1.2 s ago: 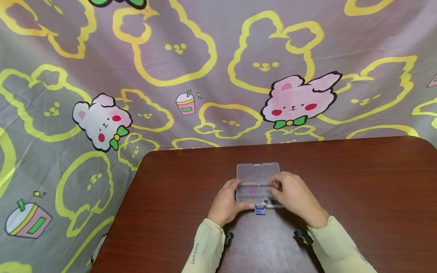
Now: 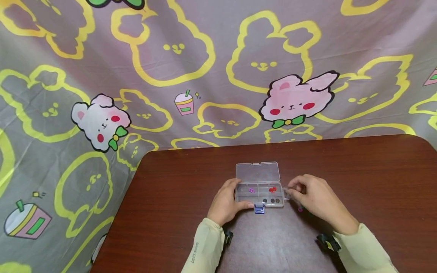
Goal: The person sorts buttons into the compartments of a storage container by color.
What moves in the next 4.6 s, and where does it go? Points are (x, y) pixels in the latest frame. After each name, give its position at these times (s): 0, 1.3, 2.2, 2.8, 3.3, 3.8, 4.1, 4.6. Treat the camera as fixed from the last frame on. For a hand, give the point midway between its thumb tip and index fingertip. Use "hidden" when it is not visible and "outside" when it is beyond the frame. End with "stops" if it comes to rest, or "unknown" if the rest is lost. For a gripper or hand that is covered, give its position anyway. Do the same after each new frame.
right hand: (289, 191) (298, 210) stops

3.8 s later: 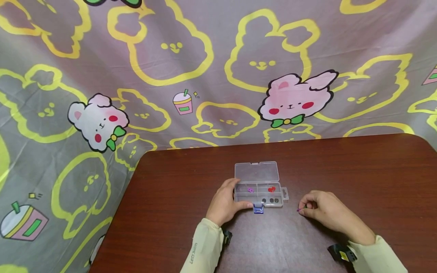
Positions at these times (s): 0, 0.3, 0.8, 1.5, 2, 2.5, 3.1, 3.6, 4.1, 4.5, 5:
small purple button: (298, 210) (298, 210) (298, 209) (297, 204) (292, 199) (285, 196) (277, 192) (269, 191) (265, 191) (261, 190) (258, 189)
right hand: (300, 211) (300, 211) (300, 211) (299, 206) (294, 200) (287, 197) (279, 194) (272, 193) (267, 193) (264, 192) (260, 191)

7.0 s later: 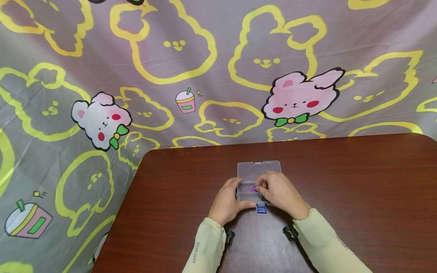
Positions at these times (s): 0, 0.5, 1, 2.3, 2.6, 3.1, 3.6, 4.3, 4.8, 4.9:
right hand: (258, 188) (258, 189) (258, 189) (271, 184) (276, 184) (286, 185) (294, 187) (301, 194) (300, 200) (300, 202)

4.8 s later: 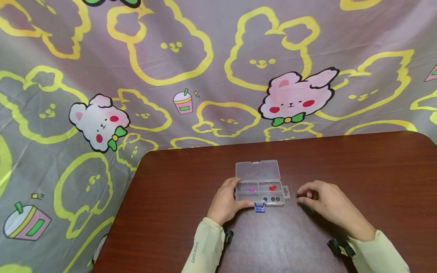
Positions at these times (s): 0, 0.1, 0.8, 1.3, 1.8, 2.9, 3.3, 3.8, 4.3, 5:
right hand: (298, 199) (298, 200) (302, 205) (303, 205) (303, 206) (305, 207) (305, 207) (305, 207) stops

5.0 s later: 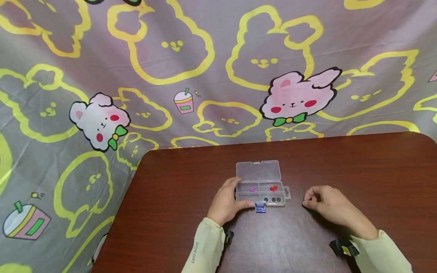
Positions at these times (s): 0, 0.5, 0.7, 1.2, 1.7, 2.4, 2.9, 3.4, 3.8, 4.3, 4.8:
small green button: (303, 202) (300, 199) (298, 198) (293, 196) (287, 194) (275, 194) (270, 194) (264, 194) (260, 194) stops
right hand: (305, 205) (302, 200) (301, 198) (295, 197) (288, 195) (277, 195) (272, 195) (266, 196) (262, 195) (260, 195) (259, 196)

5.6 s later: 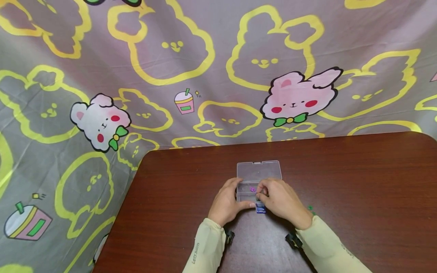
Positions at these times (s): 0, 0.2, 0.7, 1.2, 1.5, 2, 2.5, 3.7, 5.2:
right hand: (258, 195) (258, 195) (258, 195) (260, 193) (265, 191) (273, 191) (280, 191) (304, 199) (309, 209)

